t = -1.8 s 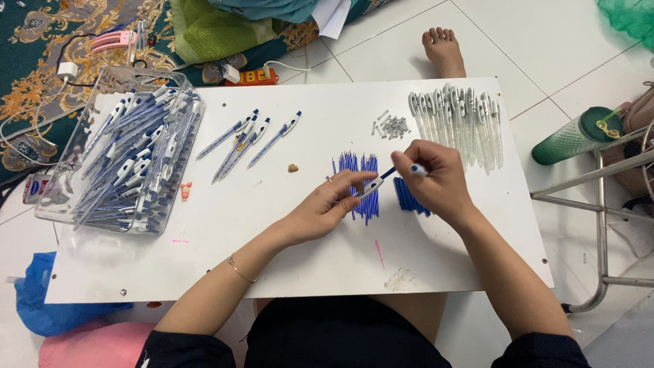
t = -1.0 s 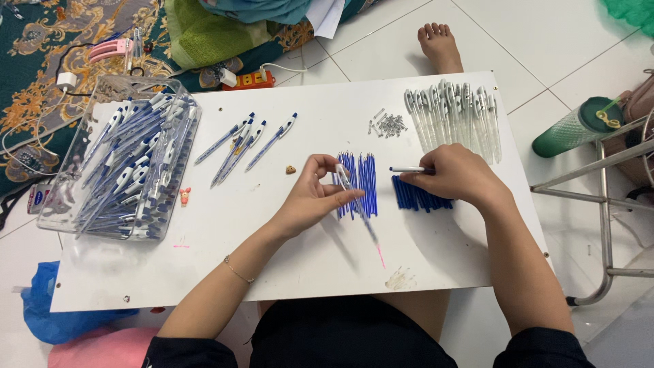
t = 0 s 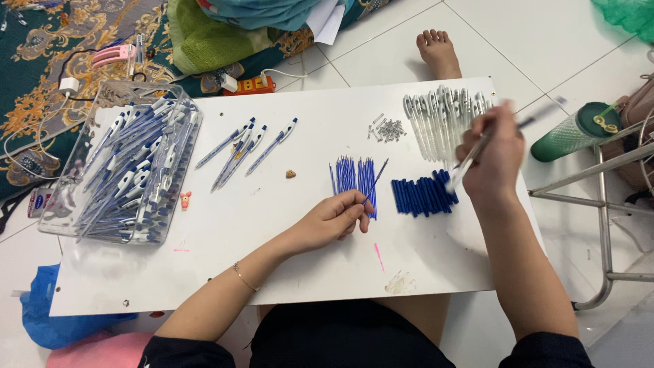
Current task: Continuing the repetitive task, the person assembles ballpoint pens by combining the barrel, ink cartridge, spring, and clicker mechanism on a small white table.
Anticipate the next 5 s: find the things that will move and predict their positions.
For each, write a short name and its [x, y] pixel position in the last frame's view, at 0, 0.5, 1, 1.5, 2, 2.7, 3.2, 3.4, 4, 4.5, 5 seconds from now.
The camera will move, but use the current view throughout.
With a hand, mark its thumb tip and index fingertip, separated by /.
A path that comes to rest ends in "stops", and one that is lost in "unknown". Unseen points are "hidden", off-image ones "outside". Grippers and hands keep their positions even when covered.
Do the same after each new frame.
blue and white ballpoint pen: [526, 121] [407, 145] [380, 107] [468, 88] [492, 120] [495, 115] [389, 212] [393, 212] [390, 225] [448, 161] [447, 159]
clear pen with white clip: [472, 155] [418, 200] [406, 154] [455, 124] [482, 129] hidden hidden hidden hidden hidden hidden
clear pen with white clip: [243, 154] [243, 154] [243, 154] [243, 154] [243, 154] [246, 152] [335, 170] [340, 176] [353, 174] [358, 183] [370, 201]
blue ink refill: [374, 184] [360, 198] [333, 188] [334, 187] [333, 192] [333, 192] hidden hidden hidden hidden hidden
left hand: [361, 205]/[372, 213] [361, 205]/[364, 213] [329, 201]/[324, 210] [338, 198]/[326, 201] [274, 166]/[268, 157] [262, 157]/[261, 152] [344, 187]/[357, 166] [346, 191]/[363, 170] [347, 192]/[362, 172] [354, 205]/[373, 186] [359, 220]/[380, 205]
right hand: [505, 98]/[482, 119] [375, 161]/[377, 164] [376, 126]/[384, 125] [458, 88]/[448, 94] [493, 122]/[487, 110] [484, 111]/[489, 122] [358, 201]/[357, 189] [365, 199]/[360, 193] [368, 194]/[361, 195] [421, 147]/[395, 152] [406, 156]/[398, 153]

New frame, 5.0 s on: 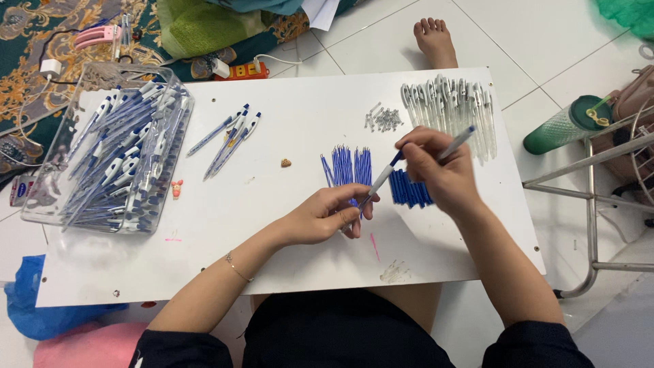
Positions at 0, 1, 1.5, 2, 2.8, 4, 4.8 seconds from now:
blue and white ballpoint pen: [450, 149] [421, 160] [401, 185] [470, 117] [514, 107] [395, 88] [459, 126]
clear pen with white clip: [372, 190] [358, 181] [334, 174] [405, 151] [455, 128] [418, 147] [477, 113]
blue ink refill: hidden hidden hidden [360, 177] [380, 182] [323, 170] hidden
dark blue pen clicker: [396, 157] [401, 180] hidden hidden hidden hidden hidden
left hand: [359, 210]/[380, 195] [355, 200]/[366, 189] [349, 184]/[343, 174] [352, 179]/[362, 173] [358, 205]/[360, 205] [319, 192]/[314, 202] [245, 156]/[243, 147]
right hand: [408, 146]/[400, 143] [422, 173]/[427, 174] [384, 211]/[371, 164] [431, 132]/[433, 126] [515, 88]/[493, 94] [387, 103]/[393, 112] [465, 133]/[454, 117]

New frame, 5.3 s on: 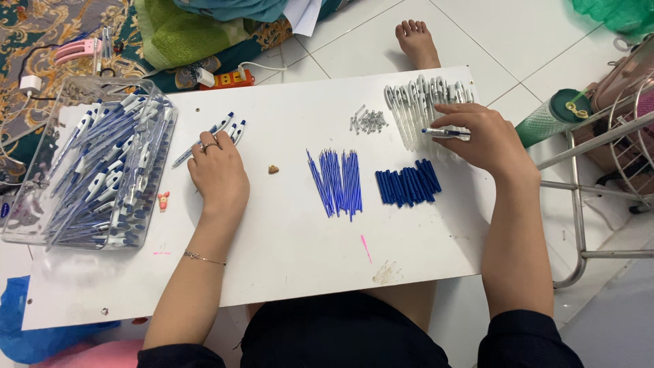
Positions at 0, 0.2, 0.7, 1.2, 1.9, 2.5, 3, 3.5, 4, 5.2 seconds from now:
blue and white ballpoint pen: [447, 132] [459, 118] [402, 213] [382, 215] [415, 157] [429, 151] [420, 168] [485, 117] [397, 155] [412, 121]
clear pen with white clip: [220, 148] [226, 145] [324, 174] [328, 183] [348, 192] [343, 215] [351, 173] [419, 125] [387, 175] [456, 111]
blue ink refill: hidden hidden hidden hidden hidden hidden hidden [364, 188] [345, 198] hidden
dark blue pen clicker: hidden hidden hidden hidden [368, 162] [408, 165] hidden hidden hidden hidden
left hand: [220, 160]/[220, 143] [222, 158]/[221, 138] [331, 176]/[339, 158] [336, 186]/[342, 167] [348, 206]/[360, 188] [340, 215]/[355, 171] [325, 176]/[328, 169] [349, 204]/[362, 203] [349, 208]/[348, 204] [231, 138]/[223, 123]
right hand: [443, 143]/[435, 128] [460, 119]/[445, 99] [361, 211]/[358, 194] [349, 205]/[348, 197] [374, 143]/[369, 154] [415, 164]/[428, 172] [386, 198]/[365, 167] [440, 108]/[430, 105] [363, 166]/[364, 168] [422, 106]/[413, 105]

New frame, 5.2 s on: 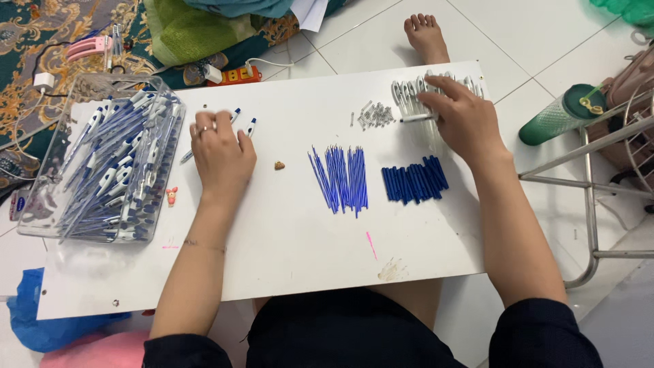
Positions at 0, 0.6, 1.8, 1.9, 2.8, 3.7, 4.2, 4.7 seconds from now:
blue and white ballpoint pen: [419, 118] [432, 135] [372, 201] [372, 203] [428, 146] [402, 150] [373, 156] [484, 82]
clear pen with white clip: [211, 136] [211, 135] [327, 162] [328, 161] [344, 173] [332, 172] [338, 153] [419, 122]
dark blue pen clicker: hidden hidden hidden hidden [371, 149] [402, 173] hidden hidden
left hand: [238, 134]/[229, 119] [227, 130]/[221, 121] [336, 171]/[332, 150] [337, 172]/[332, 151] [345, 186]/[353, 169] [339, 179]/[345, 151] [301, 147]/[303, 146] [342, 182]/[351, 177]
right hand: [430, 102]/[420, 101] [468, 131]/[421, 117] [339, 180]/[337, 173] [340, 178]/[337, 174] [373, 131]/[376, 145] [411, 166]/[419, 172] [374, 200]/[349, 151] [453, 80]/[435, 91]

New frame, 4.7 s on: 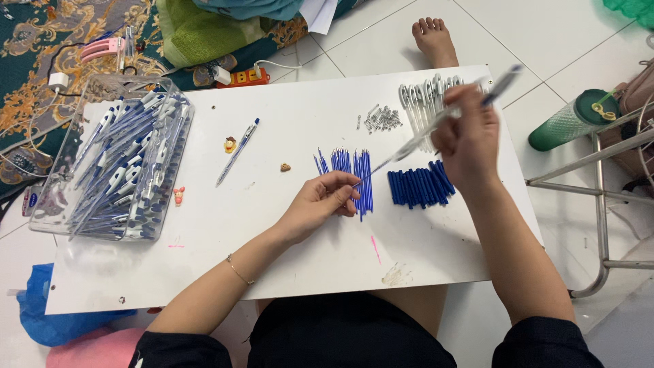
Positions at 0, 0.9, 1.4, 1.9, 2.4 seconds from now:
blue and white ballpoint pen: [496, 90] [392, 80] [415, 80] [530, 67] [440, 123]
clear pen with white clip: [429, 129] [419, 133] [425, 141] [497, 85] [480, 117]
clear pen with white clip: [238, 152] [238, 152] [238, 152] [238, 152] [246, 139]
blue ink refill: [366, 177] [322, 168] [327, 170] hidden hidden
left hand: [350, 187]/[359, 182] [334, 185]/[334, 183] [340, 185]/[333, 180] [246, 155]/[236, 142] [243, 154]/[237, 138]
right hand: [464, 87]/[445, 98] [379, 109]/[396, 113] [403, 90]/[410, 117] [506, 64]/[499, 65] [445, 130]/[431, 113]

